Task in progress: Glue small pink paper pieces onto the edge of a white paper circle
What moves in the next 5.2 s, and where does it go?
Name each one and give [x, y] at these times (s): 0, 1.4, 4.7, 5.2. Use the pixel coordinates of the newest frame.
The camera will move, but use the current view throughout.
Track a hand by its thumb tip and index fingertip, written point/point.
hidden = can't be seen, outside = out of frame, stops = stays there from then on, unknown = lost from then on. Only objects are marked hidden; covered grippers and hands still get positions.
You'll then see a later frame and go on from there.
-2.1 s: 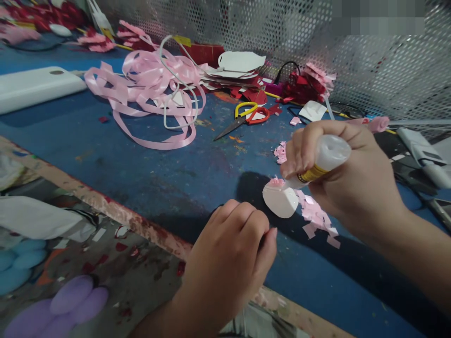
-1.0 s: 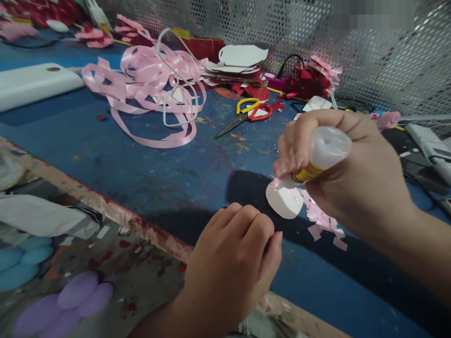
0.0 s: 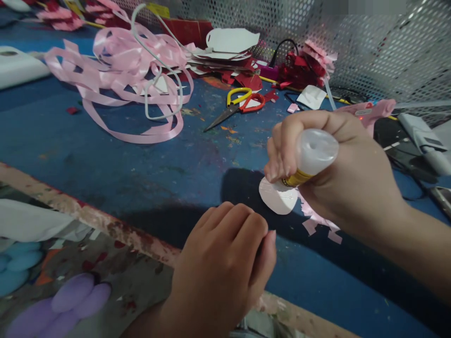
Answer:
white glue bottle with yellow label: [306, 161] [328, 152] hidden hidden
left hand: [266, 233]/[263, 247] [265, 233]/[261, 245] [280, 246]/[280, 217] [281, 245]/[279, 217]
right hand: [276, 168]/[294, 175] [327, 182]/[318, 151] unknown

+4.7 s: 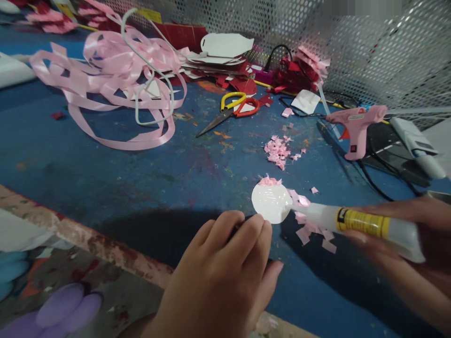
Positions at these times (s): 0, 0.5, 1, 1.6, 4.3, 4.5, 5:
white glue bottle with yellow label: hidden hidden hidden [333, 198] [328, 207] [324, 209] [317, 210]
left hand: [274, 260]/[274, 229] [274, 260]/[273, 228] [273, 257]/[274, 228] [241, 215]/[242, 217] [226, 212]/[247, 215] stops

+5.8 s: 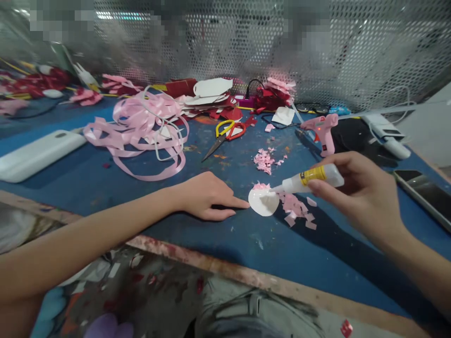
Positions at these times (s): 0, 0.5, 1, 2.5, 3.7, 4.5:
white glue bottle with yellow label: [312, 177] [302, 193] [285, 193] [303, 210] [306, 201] [311, 212]
right hand: [307, 184]/[316, 174] [297, 196]/[304, 185] [281, 201]/[285, 191] [299, 219]/[301, 205] [307, 213]/[305, 197] [312, 220]/[310, 205]

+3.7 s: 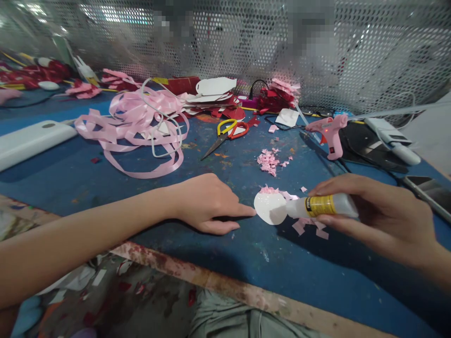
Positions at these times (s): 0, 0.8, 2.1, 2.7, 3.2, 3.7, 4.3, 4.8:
white glue bottle with yellow label: [321, 206] [327, 219] [300, 201] [310, 216] [302, 211] [314, 214] [336, 208] [330, 225]
right hand: [322, 220]/[320, 201] [329, 229]/[326, 210] [298, 214]/[297, 198] [309, 232]/[308, 210] [300, 226]/[298, 204] [315, 230]/[310, 207] [335, 221]/[331, 200] [331, 234]/[326, 214]

